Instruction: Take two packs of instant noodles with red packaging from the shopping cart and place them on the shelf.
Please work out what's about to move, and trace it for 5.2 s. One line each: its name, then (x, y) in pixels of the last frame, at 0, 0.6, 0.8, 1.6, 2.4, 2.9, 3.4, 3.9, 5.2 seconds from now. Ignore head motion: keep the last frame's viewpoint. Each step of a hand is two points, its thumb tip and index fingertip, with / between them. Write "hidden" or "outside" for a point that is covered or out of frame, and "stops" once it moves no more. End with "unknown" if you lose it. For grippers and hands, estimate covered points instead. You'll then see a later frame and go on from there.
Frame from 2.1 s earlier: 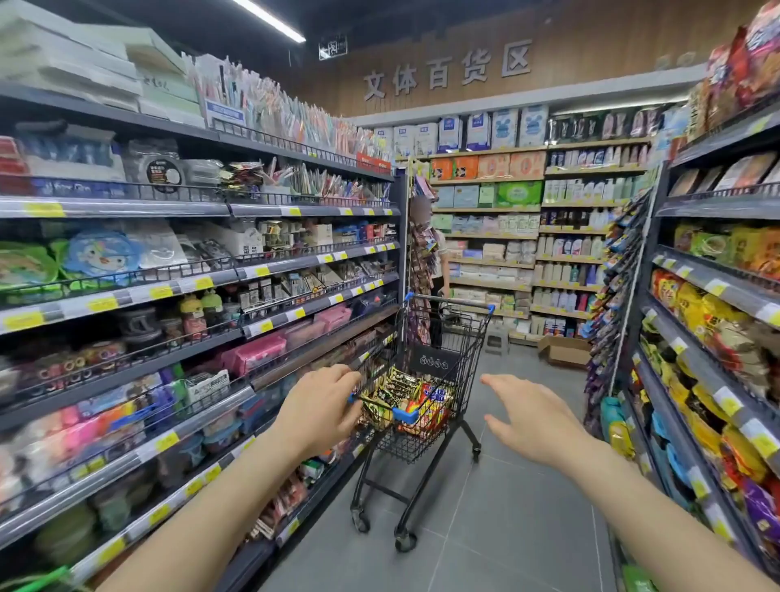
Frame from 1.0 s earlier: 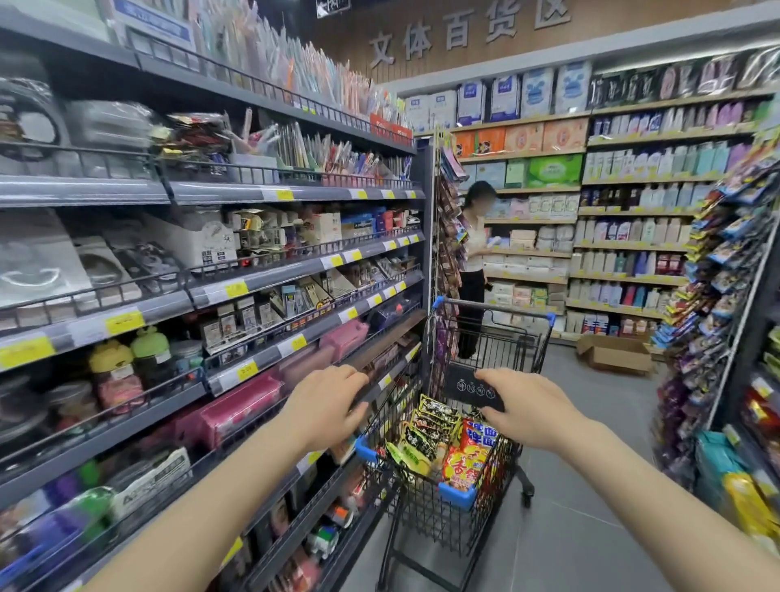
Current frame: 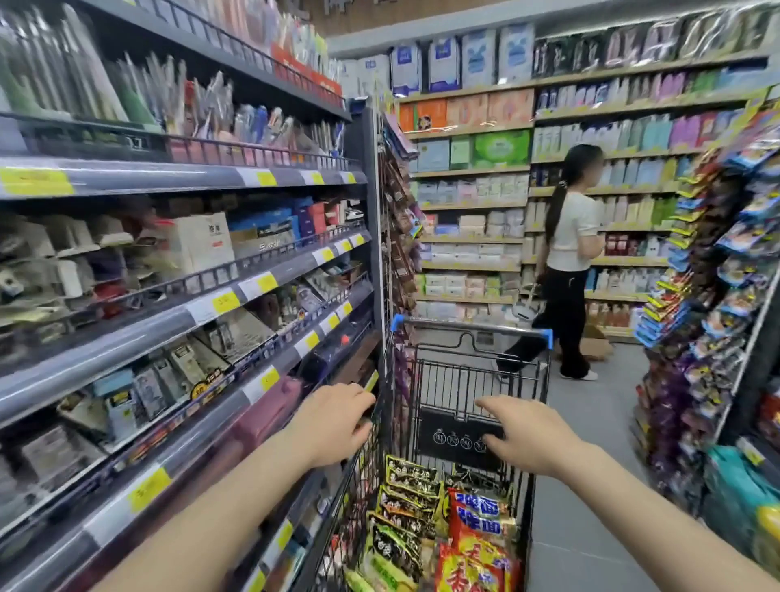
red instant noodle pack with yellow circle: (469, 574) (469, 574) (469, 574) (466, 587) (465, 563) (488, 478) (513, 491) (526, 488) (559, 377)
red instant noodle pack with yellow circle: (479, 547) (479, 547) (479, 547) (479, 547) (479, 547) (479, 547) (478, 573) (483, 572) (433, 354)
left hand: (374, 416)/(369, 404) (400, 424)/(405, 411) (396, 465)/(402, 453) (375, 525)/(379, 523) (371, 535)/(372, 546) (429, 540)/(435, 519) (474, 569)/(461, 550) (433, 581)/(420, 549) (420, 344)/(415, 338)
right hand: (480, 430)/(470, 391) (461, 437)/(462, 414) (465, 482)/(468, 462) outside/(505, 590) (459, 559)/(475, 561) (496, 470)/(502, 469) (525, 485)/(531, 485) (538, 482)/(543, 481) (573, 363)/(577, 370)

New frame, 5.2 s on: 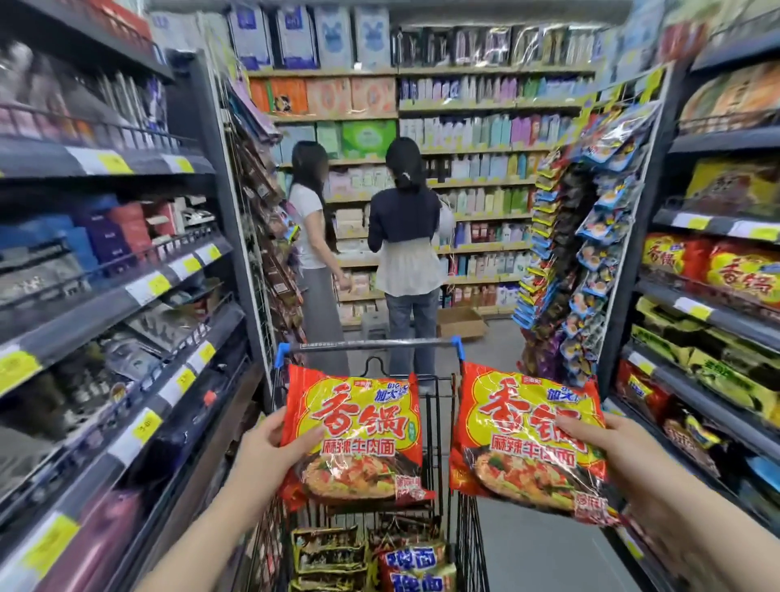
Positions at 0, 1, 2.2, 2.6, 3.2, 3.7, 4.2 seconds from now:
red instant noodle pack with yellow circle: (530, 442) outside hidden hidden hidden hidden hidden
red instant noodle pack with yellow circle: (353, 437) outside hidden hidden hidden hidden hidden
left hand: (332, 432)/(321, 414) (713, 473)/(702, 438) unknown

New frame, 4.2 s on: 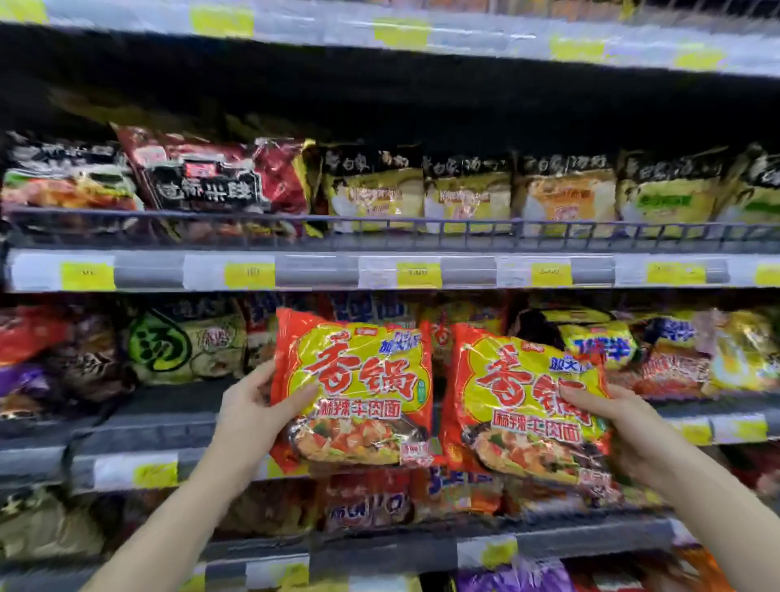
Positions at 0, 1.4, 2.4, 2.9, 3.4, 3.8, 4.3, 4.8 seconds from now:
red instant noodle pack with yellow circle: (530, 413) (463, 342) (487, 396) hidden hidden hidden hidden hidden
red instant noodle pack with yellow circle: (353, 393) (354, 401) (406, 376) (463, 359) (466, 368) (469, 364) (476, 384) (426, 360)
left hand: (322, 386)/(312, 365) (320, 385)/(314, 360) (368, 358)/(369, 344) (378, 444)/(385, 398) (378, 438)/(388, 400) (379, 444)/(388, 402) (382, 460)/(386, 402) (215, 417)/(217, 376)
right hand: (547, 395)/(546, 390) (477, 344)/(502, 329) (438, 357)/(438, 346) (492, 350)/(495, 333) (504, 358)/(507, 365) (504, 353)/(511, 356) (435, 381)/(425, 341) (249, 395)/(218, 368)

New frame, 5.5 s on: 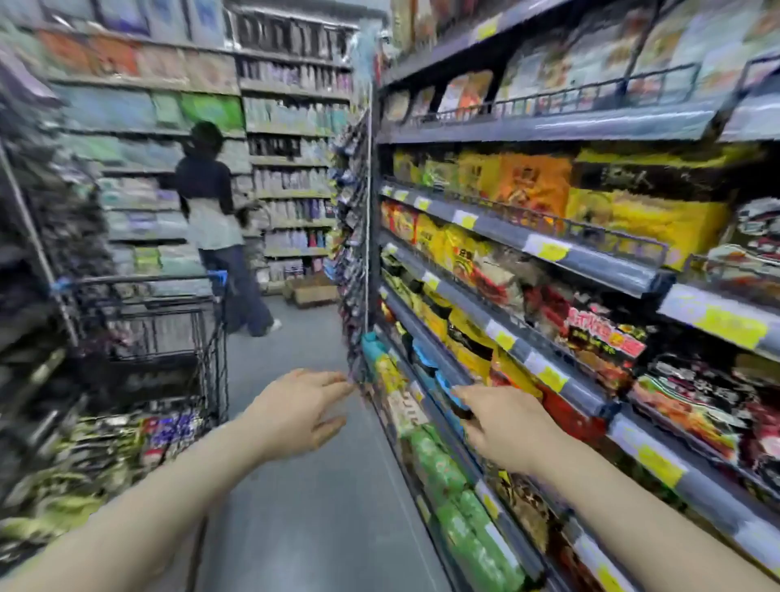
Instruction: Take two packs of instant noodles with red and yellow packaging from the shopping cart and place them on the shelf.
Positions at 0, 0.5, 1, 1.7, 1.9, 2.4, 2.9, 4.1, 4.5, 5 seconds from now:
red and gold instant noodle pack with blue lettering: (161, 444) (161, 444) (161, 444) (161, 444) (161, 444) (161, 444) (169, 450) (146, 410) (163, 359) hidden
left hand: (338, 427)/(336, 408) (0, 423)/(19, 388) outside outside (1, 359)/(16, 346) (48, 375)/(66, 366) (55, 410)/(64, 415) (72, 409)/(83, 405) (137, 422)/(139, 417) unknown
right hand: (461, 412)/(444, 380) (201, 385)/(197, 358) (84, 366)/(80, 346) (87, 352)/(84, 342) (91, 354)/(93, 345) (137, 396)/(142, 396) (167, 454)/(177, 456) (151, 401)/(159, 393) (173, 348)/(174, 347) unknown

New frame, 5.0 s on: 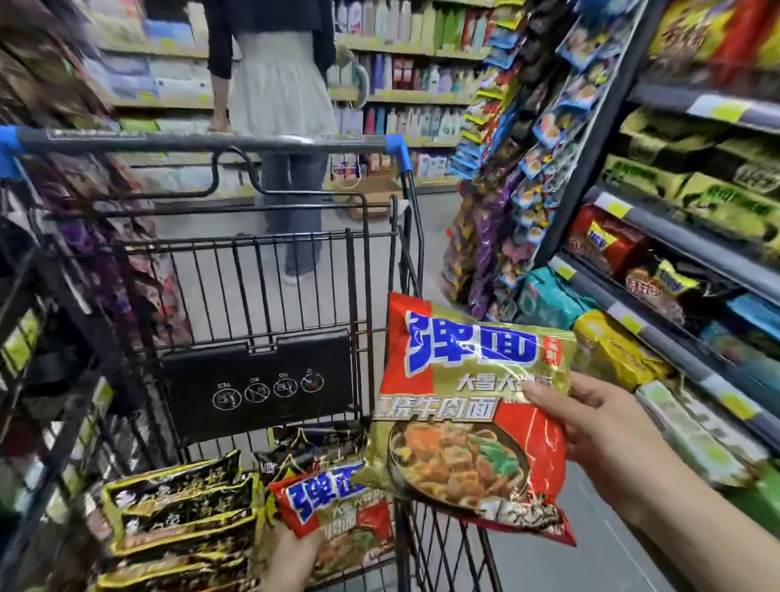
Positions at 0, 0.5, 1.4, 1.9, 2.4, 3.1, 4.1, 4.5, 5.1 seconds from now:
red and gold instant noodle pack with blue lettering: hidden hidden (279, 308) outside hidden hidden hidden hidden hidden

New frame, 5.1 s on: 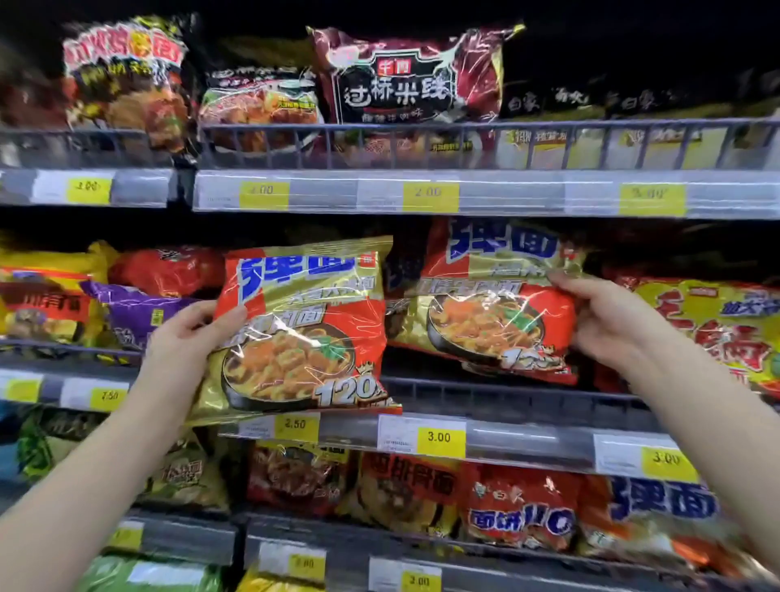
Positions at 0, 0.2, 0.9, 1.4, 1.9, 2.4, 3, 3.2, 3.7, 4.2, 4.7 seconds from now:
red and gold instant noodle pack with blue lettering: (490, 299) (458, 299) (434, 315) (448, 327) (448, 327) hidden hidden hidden hidden hidden hidden
red and gold instant noodle pack with blue lettering: (302, 332) (300, 340) (317, 341) (343, 335) (402, 291) (424, 323) (424, 325) (422, 334) hidden hidden hidden
left hand: (246, 310)/(244, 309) (249, 316)/(246, 317) (271, 315)/(266, 310) (296, 306)/(290, 303) (326, 293)/(336, 294) (335, 410)/(349, 346) (342, 422)/(347, 347) (327, 421)/(326, 346) outside unknown
right hand: (536, 271)/(535, 273) (490, 277)/(494, 276) (459, 292)/(472, 292) (448, 246)/(459, 276) (442, 295)/(441, 295) (458, 328)/(456, 318) (450, 330)/(495, 273) (374, 375)/(372, 339) (50, 372)/(43, 352) unknown

